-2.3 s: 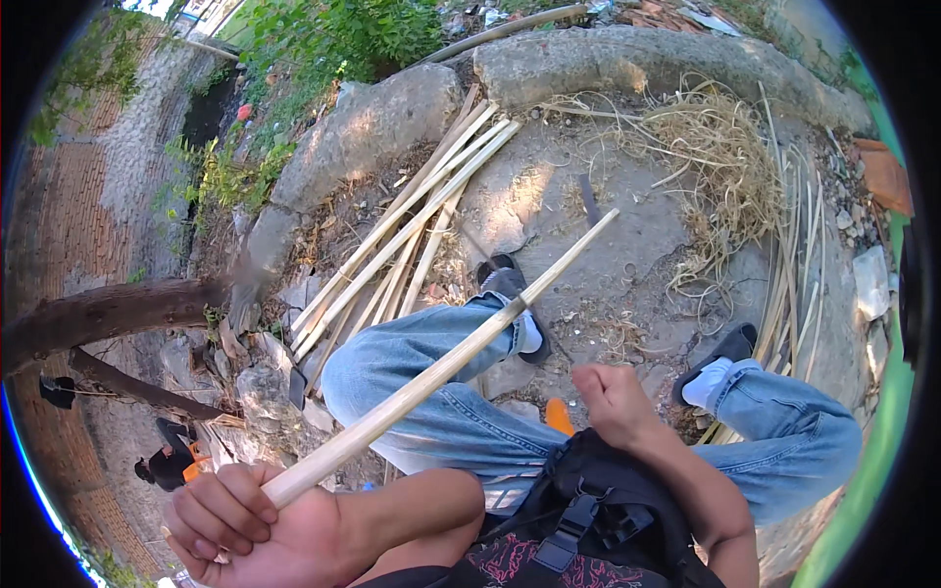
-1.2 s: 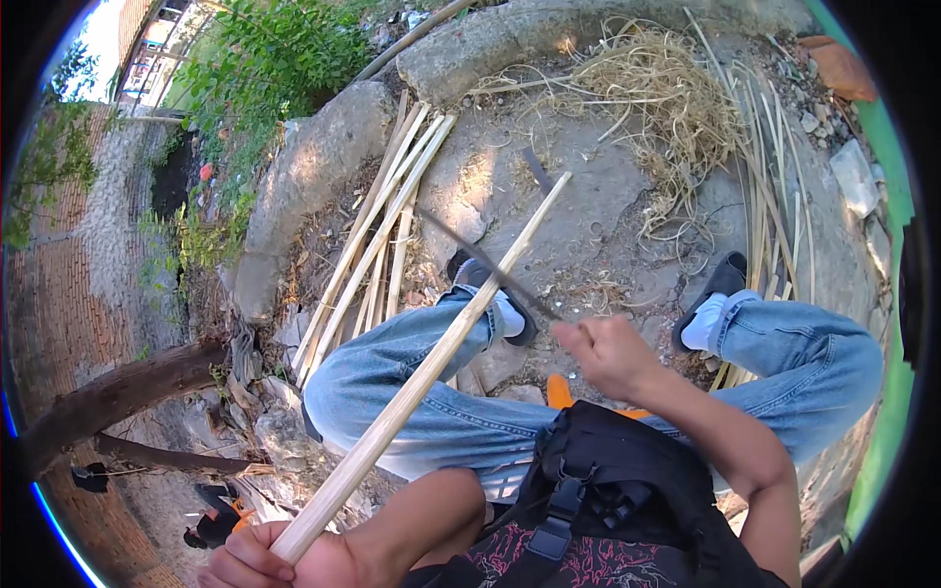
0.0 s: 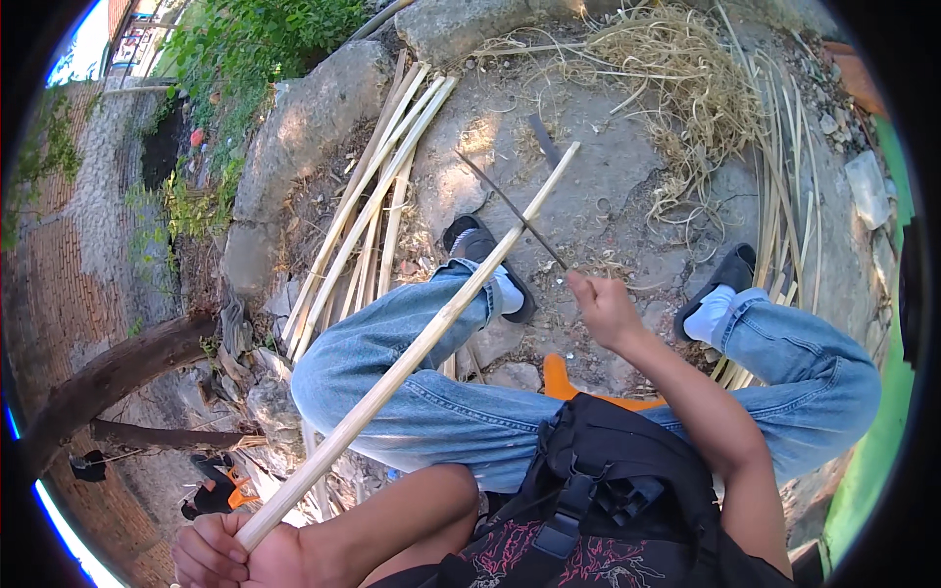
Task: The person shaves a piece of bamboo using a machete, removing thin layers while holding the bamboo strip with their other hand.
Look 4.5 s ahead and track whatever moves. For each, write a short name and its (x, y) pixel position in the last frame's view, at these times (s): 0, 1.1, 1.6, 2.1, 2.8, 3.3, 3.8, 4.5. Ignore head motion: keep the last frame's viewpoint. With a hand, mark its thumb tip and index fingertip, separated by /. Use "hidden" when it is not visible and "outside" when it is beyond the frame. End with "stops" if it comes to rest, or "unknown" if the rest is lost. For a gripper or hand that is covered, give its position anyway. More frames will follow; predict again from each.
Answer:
long pale bamboo strip: (416, 353) (400, 328) (397, 334) (393, 329) (397, 333) (405, 329) (392, 346) (413, 351)
machete with wooden handle: (526, 225) (519, 211) (423, 304) (464, 249) (445, 260) (431, 265) (430, 277) (564, 208)
left hand: outside outside/(206, 585) outside outside outside outside outside outside
right hand: (566, 272)/(581, 303) (562, 268)/(580, 299) (507, 348)/(540, 354) (521, 315)/(549, 338) (519, 312)/(553, 333) (523, 317)/(558, 334) (518, 331)/(563, 358) (595, 251)/(611, 293)

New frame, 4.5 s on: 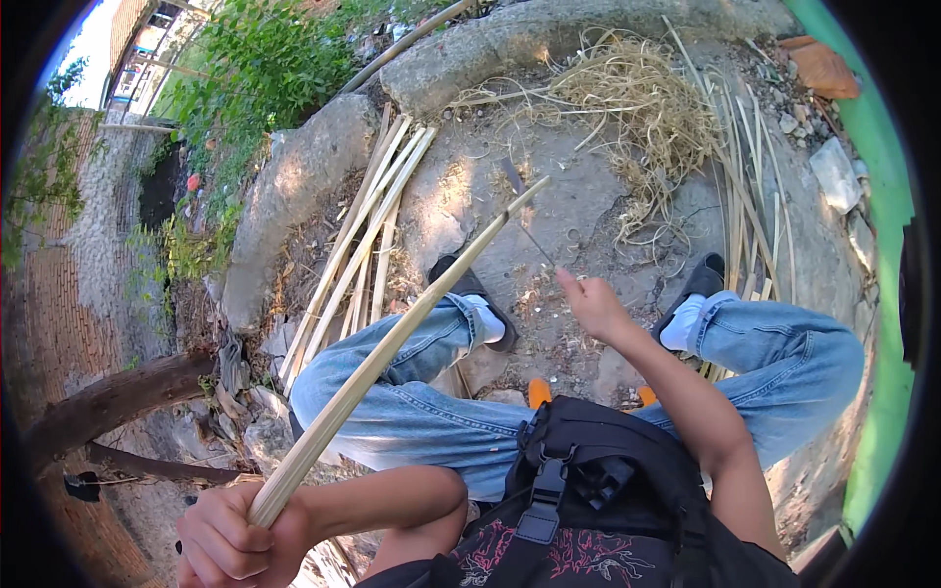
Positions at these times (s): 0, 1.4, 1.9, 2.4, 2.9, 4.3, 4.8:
long pale bamboo strip: (394, 340) (405, 310) (333, 347) (342, 429) (247, 488) (318, 319) (317, 331)
machete with wooden handle: (529, 237) (553, 202) (490, 241) (451, 278) (579, 204) (582, 215) (559, 222)
left hand: outside/(243, 584) (203, 571)/(234, 538) (152, 523)/(196, 521) outside/(262, 567) outside/(177, 554) (242, 357)/(250, 328) (199, 373)/(249, 359)
right hand: (559, 271)/(580, 309) (569, 218)/(585, 244) (516, 263)/(549, 294) (517, 331)/(561, 359) (588, 247)/(611, 283) (581, 252)/(591, 270) (593, 261)/(619, 287)

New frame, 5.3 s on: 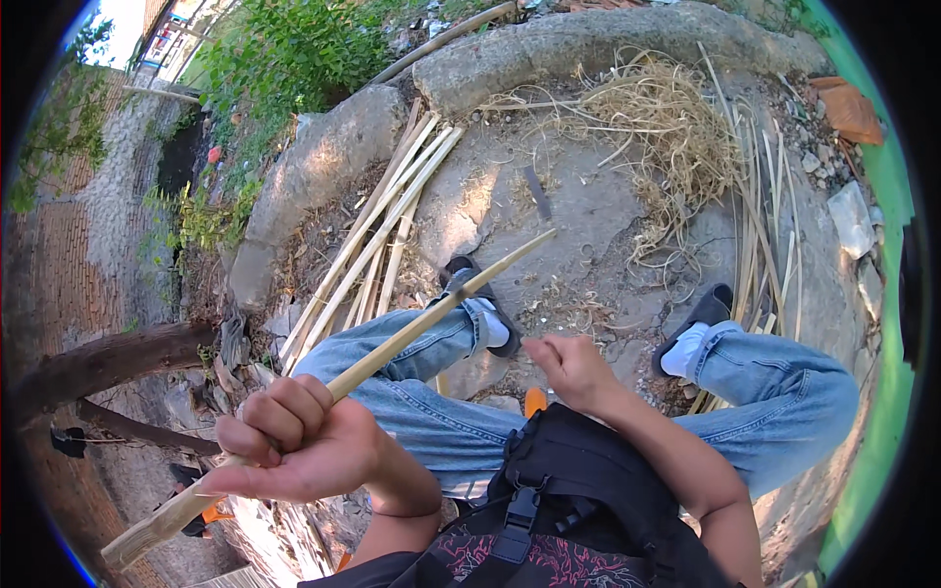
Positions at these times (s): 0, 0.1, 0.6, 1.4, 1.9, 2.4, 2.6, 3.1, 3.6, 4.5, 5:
long pale bamboo strip: (368, 365) (373, 352) (375, 340) (360, 328) (353, 331) (344, 336) (347, 333) (344, 331) (350, 336) (350, 327) (356, 327)
machete with wooden handle: (478, 306) (518, 274) (454, 292) (516, 275) (513, 270) (448, 294) (519, 267) (505, 274) (502, 256) (532, 261) (490, 254)
left hand: (203, 479)/(267, 445) (202, 468)/(265, 436) (188, 485)/(246, 430) (170, 429)/(226, 398) (168, 436)/(223, 401) (167, 437)/(219, 403) (171, 428)/(224, 398) (166, 435)/(219, 402) (170, 452)/(223, 420) (163, 421)/(215, 395) (161, 446)/(218, 412)
right hand: (530, 342)/(548, 361) (546, 319)/(563, 346) (523, 326)/(544, 349) (551, 305)/(563, 336) (545, 306)/(558, 334) (509, 332)/(532, 351) (550, 294)/(566, 323) (537, 305)/(554, 332) (533, 289)/(551, 318) (545, 291)/(563, 318) (529, 286)/(550, 323)

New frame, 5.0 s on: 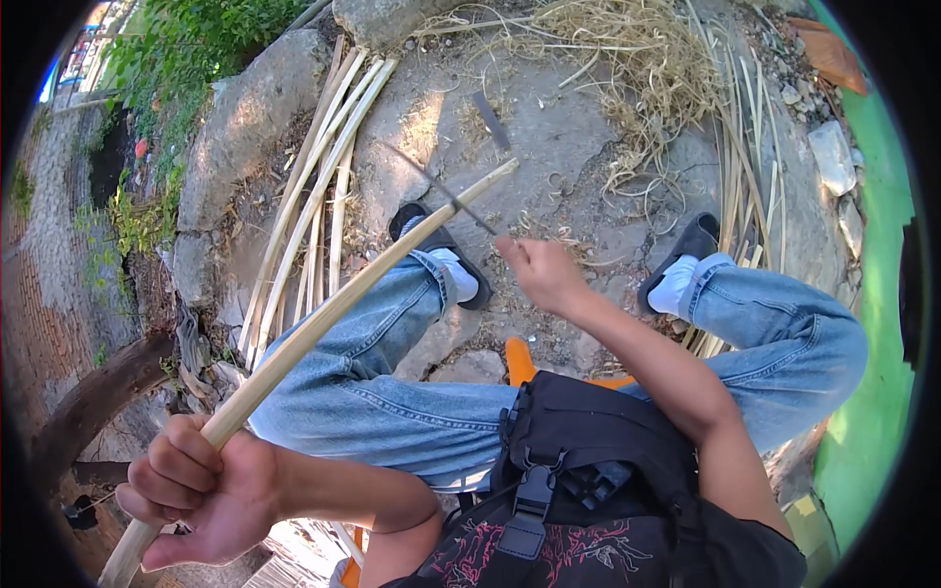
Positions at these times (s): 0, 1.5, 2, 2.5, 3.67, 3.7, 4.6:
long pale bamboo strip: (300, 343) (308, 338) (298, 337) (284, 346) (254, 347) (258, 346) (348, 312)
machete with wooden handle: (453, 198) (508, 184) (448, 199) (432, 214) (510, 199) (507, 197) (480, 188)
left hand: (145, 568)/(176, 510) (150, 566)/(181, 508) (144, 561)/(175, 504) (142, 531)/(175, 481) (129, 477)/(162, 436) (129, 473)/(162, 431) (128, 542)/(167, 498)
right hand: (506, 233)/(533, 272) (535, 223)/(556, 253) (504, 234)/(528, 262) (495, 255)/(520, 275) (526, 227)/(539, 246) (525, 223)/(538, 242) (522, 215)/(542, 241)

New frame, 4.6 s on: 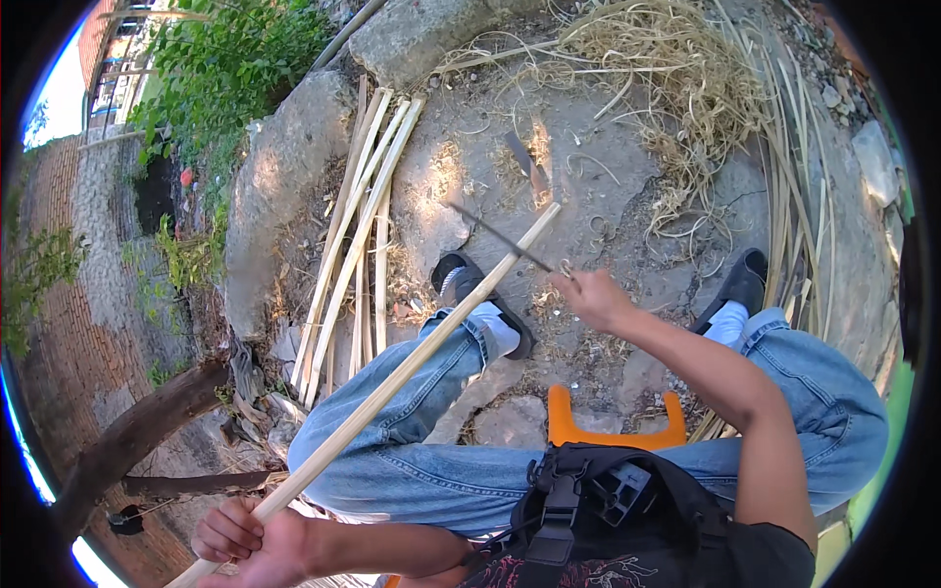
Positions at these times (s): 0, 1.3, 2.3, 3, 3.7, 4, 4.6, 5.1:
long pale bamboo strip: (379, 397) (371, 372) (304, 458) (323, 507) (308, 461) (309, 459) (311, 446) (318, 421)
machete with wooden handle: (512, 245) (571, 234) (479, 305) (448, 349) (549, 265) (396, 370) (465, 283) (549, 243)
left hand: (193, 580)/(228, 552) (184, 518)/(213, 502) (206, 542)/(232, 514) (232, 578)/(270, 547) (214, 559)/(235, 523) (219, 567)/(241, 530) (212, 564)/(246, 532) (209, 548)/(243, 519)
right hand: (555, 274)/(578, 295) (586, 270)/(594, 285) (514, 336)/(538, 352) (523, 405)/(553, 419) (590, 306)/(608, 338) (494, 407)/(522, 404) (531, 324)/(554, 342) (574, 279)/(595, 312)

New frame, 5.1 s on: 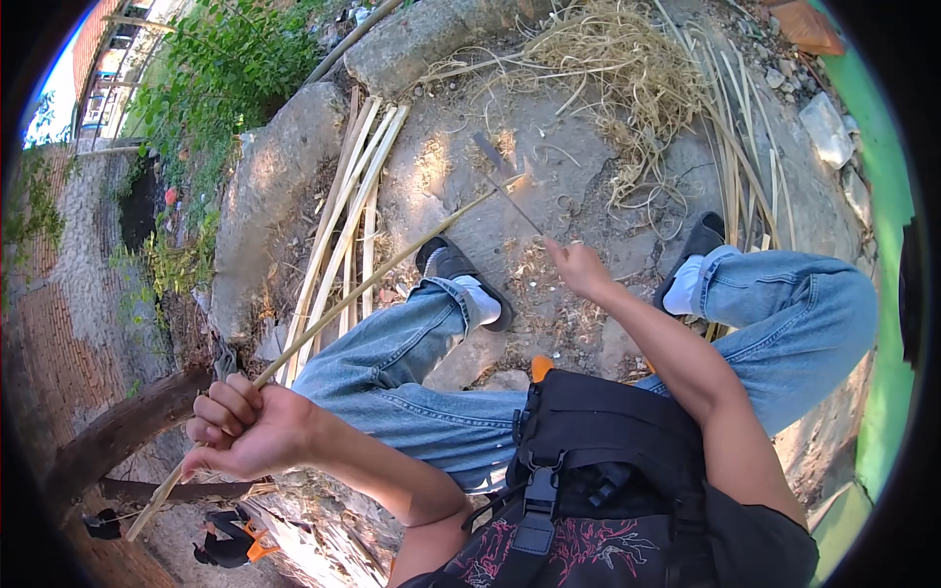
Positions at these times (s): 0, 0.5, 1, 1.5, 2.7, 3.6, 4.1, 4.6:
long pale bamboo strip: (316, 326) (313, 327) (309, 331) (304, 334) (245, 361) (172, 306) (825, 147) (540, 247)
machete with wooden handle: (518, 209) (464, 213) (521, 200) (461, 204) (520, 238) (560, 69) hidden hidden
left hand: (179, 474)/(224, 439) (171, 479)/(216, 448) (176, 476)/(220, 441) (175, 479)/(218, 443) (185, 435)/(215, 383) (171, 375)/(245, 285) unknown
right hand: (542, 237)/(564, 270) (512, 248)/(537, 274) (542, 223)/(560, 251) (503, 239)/(523, 264) (573, 277)/(618, 296) (679, 356)/(650, 351) (830, 313)/(837, 316) (846, 189)/(846, 120)

